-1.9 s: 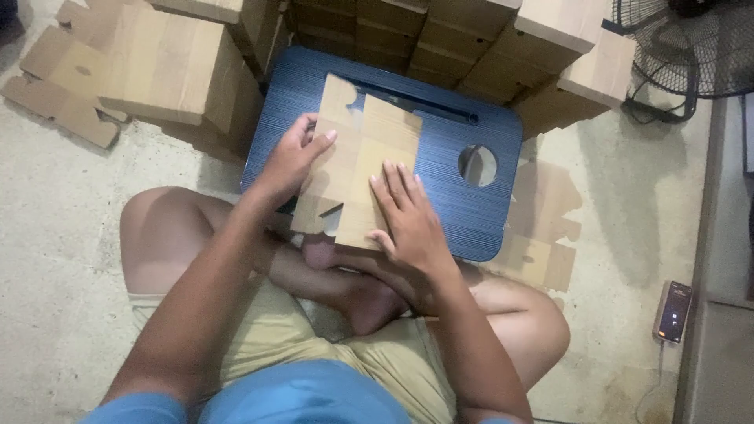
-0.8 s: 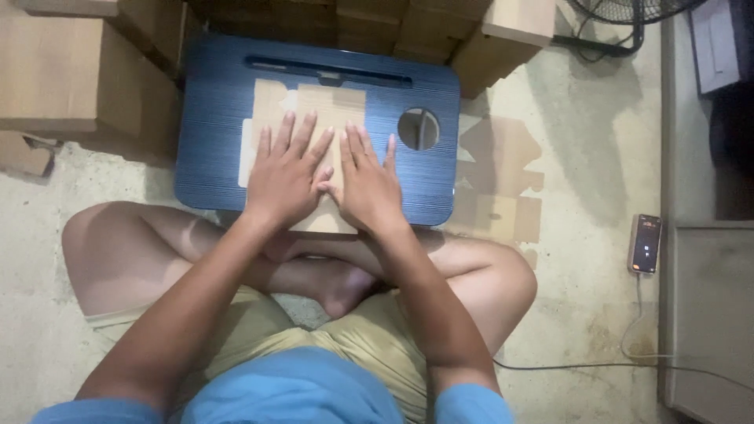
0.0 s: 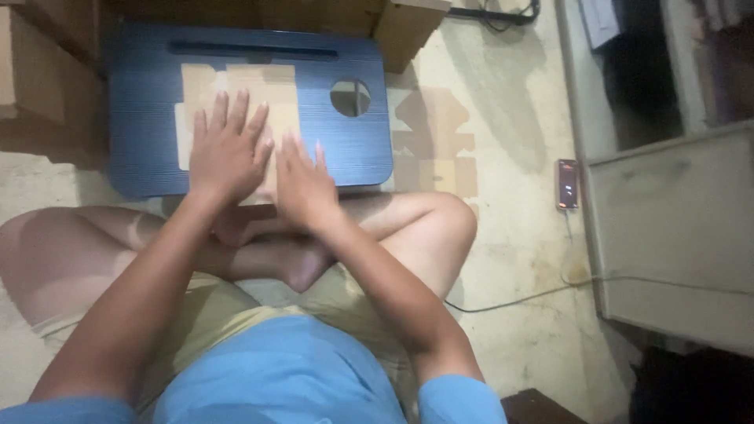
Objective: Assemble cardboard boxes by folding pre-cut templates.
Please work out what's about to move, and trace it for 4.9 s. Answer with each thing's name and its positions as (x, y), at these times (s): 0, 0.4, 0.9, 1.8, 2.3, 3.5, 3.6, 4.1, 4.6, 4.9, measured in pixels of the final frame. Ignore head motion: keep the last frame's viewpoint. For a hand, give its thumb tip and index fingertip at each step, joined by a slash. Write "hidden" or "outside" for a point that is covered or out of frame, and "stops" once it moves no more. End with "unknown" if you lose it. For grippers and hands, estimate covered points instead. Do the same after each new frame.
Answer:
brown and white cardboard box template: (240, 133) (239, 140) (254, 128) (281, 120) (282, 119) (283, 115) (285, 112) (288, 109) (309, 99) (308, 114)
left hand: (270, 137)/(265, 107) (270, 148)/(263, 116) (282, 137)/(276, 105) (305, 130)/(301, 98) (306, 131)/(302, 96) (313, 143)/(260, 91) (313, 140)/(259, 89) (304, 136)/(247, 96) (327, 114)/(327, 69) (361, 157)/(358, 126)
right hand: (260, 192)/(278, 149) (246, 249)/(269, 252) (265, 249)/(298, 257) (292, 150)/(310, 114) (286, 140)/(311, 107) (300, 136)/(328, 99) (301, 133)/(328, 98) (305, 135)/(329, 93) (387, 86)/(354, 75) (380, 101)/(422, 67)

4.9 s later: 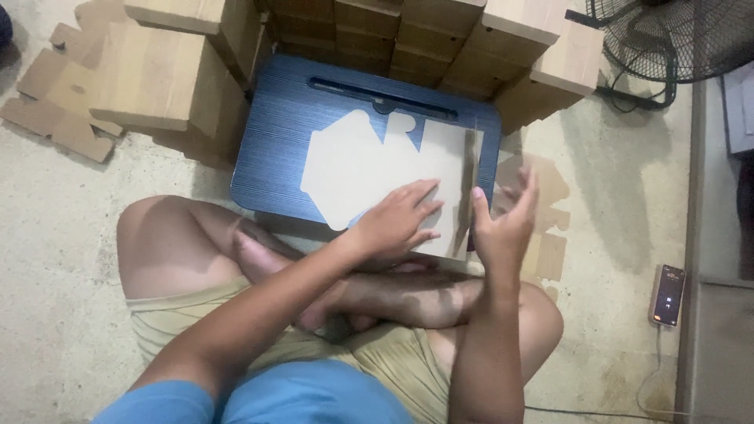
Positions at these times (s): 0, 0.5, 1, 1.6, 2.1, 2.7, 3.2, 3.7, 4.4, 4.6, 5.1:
brown and white cardboard box template: (398, 180) (396, 177) (400, 184) (414, 184) (415, 182) (406, 176) (370, 172) (368, 172) (362, 177) (361, 178) (359, 186)
left hand: (439, 234)/(443, 200) (396, 204)/(392, 195) (341, 177)/(288, 147) (391, 207)/(381, 165) (404, 219)/(379, 160) (422, 220)/(435, 185) (410, 222)/(430, 198) (418, 239)/(437, 218) (419, 240)/(432, 219) (417, 240)/(434, 219) (375, 219)/(387, 196)
right hand: (476, 189)/(531, 166) (412, 215)/(445, 183) (422, 227)/(458, 188) (431, 211)/(453, 180) (434, 231)/(435, 191) (438, 282)/(447, 205) (446, 228)/(451, 205) (439, 224)/(467, 161) (436, 211)/(456, 186) (436, 213)/(455, 187) (437, 169)/(440, 157)

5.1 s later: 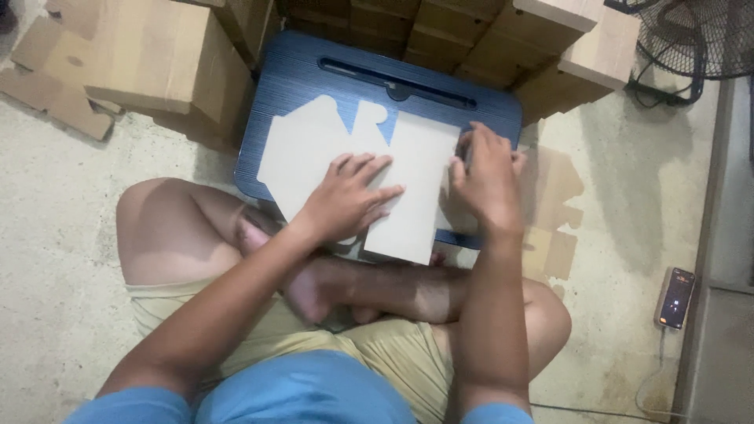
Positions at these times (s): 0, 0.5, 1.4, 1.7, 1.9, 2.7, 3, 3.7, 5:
brown and white cardboard box template: (371, 177) (372, 179) (371, 183) (373, 180) (371, 178) (378, 176) (380, 176) (381, 176) (388, 182)
left hand: (387, 212)/(401, 188) (392, 210)/(397, 159) (379, 191)/(397, 166) (372, 211)/(398, 160) (383, 206)/(398, 160) (357, 190)/(365, 170) (355, 190)/(362, 171) (357, 190)/(354, 152) (348, 174)/(366, 155)
right hand: (455, 162)/(458, 149) (436, 166)/(451, 142) (411, 260)/(397, 196) (408, 221)/(416, 180) (407, 219)/(422, 170) (379, 171)/(396, 128) (381, 154)/(388, 91) (378, 143)/(383, 124) (360, 205)/(381, 155)

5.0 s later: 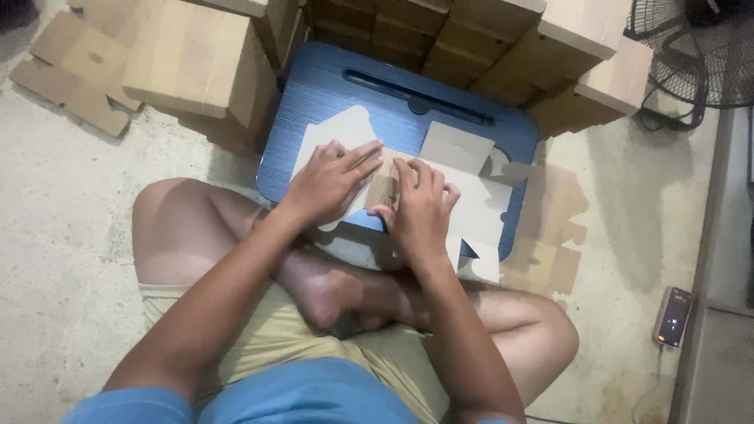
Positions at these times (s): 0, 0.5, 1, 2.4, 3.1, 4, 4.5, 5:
brown and white cardboard box template: (403, 188) (406, 183) (405, 174) (411, 181) (411, 180) (413, 165) stops
left hand: (363, 178)/(382, 160) (330, 165)/(335, 149) (332, 165)/(334, 157) (327, 157)/(340, 142) (320, 155)/(339, 134) (431, 231)/(434, 220) (432, 191)/(434, 197) (433, 196)/(437, 199)
right hand: (374, 210)/(398, 161) (370, 219)/(396, 159) (353, 131)/(374, 99) (340, 206)/(338, 195) (344, 200)/(357, 158) (493, 237)/(490, 234) (473, 207)/(481, 209) (459, 203)/(469, 207)

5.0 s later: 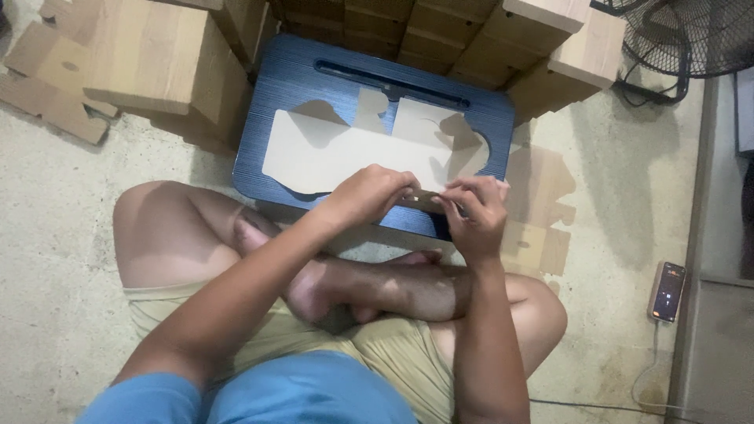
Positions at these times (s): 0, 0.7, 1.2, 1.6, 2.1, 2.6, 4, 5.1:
brown and white cardboard box template: (383, 155) (380, 155) (379, 153) (380, 151) (383, 149) (393, 145) (398, 161) (403, 149)
left hand: (408, 187)/(413, 189) (407, 190)/(416, 191) (410, 187)/(416, 191) (331, 220)/(346, 195) (394, 194)/(385, 194) (408, 194)/(402, 192) (376, 234)/(382, 215) (354, 185)/(343, 185)
right hand: (434, 192)/(444, 195) (435, 195)/(436, 201) (424, 198)/(430, 201) (426, 197)/(429, 201) (425, 203)/(429, 208) (424, 202)/(431, 207) (408, 211)/(394, 211) (408, 198)/(401, 200)

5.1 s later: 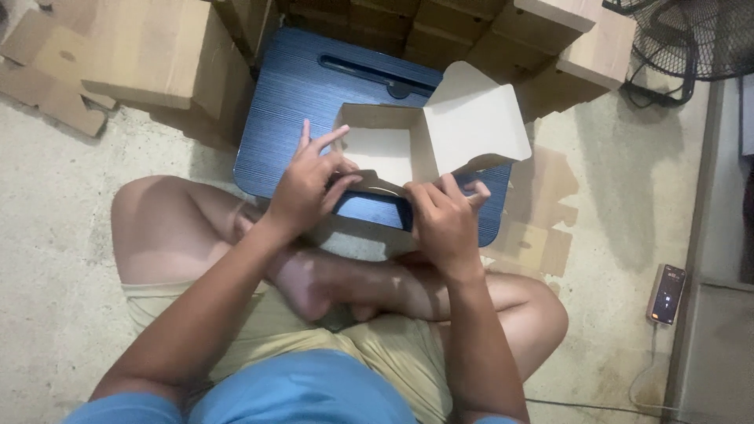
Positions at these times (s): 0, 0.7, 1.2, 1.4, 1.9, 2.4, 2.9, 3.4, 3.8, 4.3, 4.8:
brown and white cardboard box template: (410, 144) (415, 147) (412, 140) (423, 149) (425, 156) (426, 154) (432, 151) (394, 163) (404, 203) (408, 214) (376, 162)
left hand: (360, 179)/(349, 179) (375, 196)/(384, 186) (366, 173)/(368, 170) (377, 184)/(377, 182) (385, 192)/(383, 190) (390, 195)/(380, 188) (392, 195)/(378, 156) (377, 204)/(341, 129) (364, 251)/(391, 162) (383, 261)/(415, 179) (321, 131)/(366, 140)
right hand: (414, 194)/(407, 195) (414, 199)/(405, 197) (431, 206)/(421, 216) (410, 203)/(411, 212) (408, 183)/(404, 187) (406, 189)/(401, 195) (413, 182)/(403, 189) (440, 189)/(486, 167) (444, 200)/(440, 197) (425, 217)/(427, 213) (395, 255)/(433, 200)

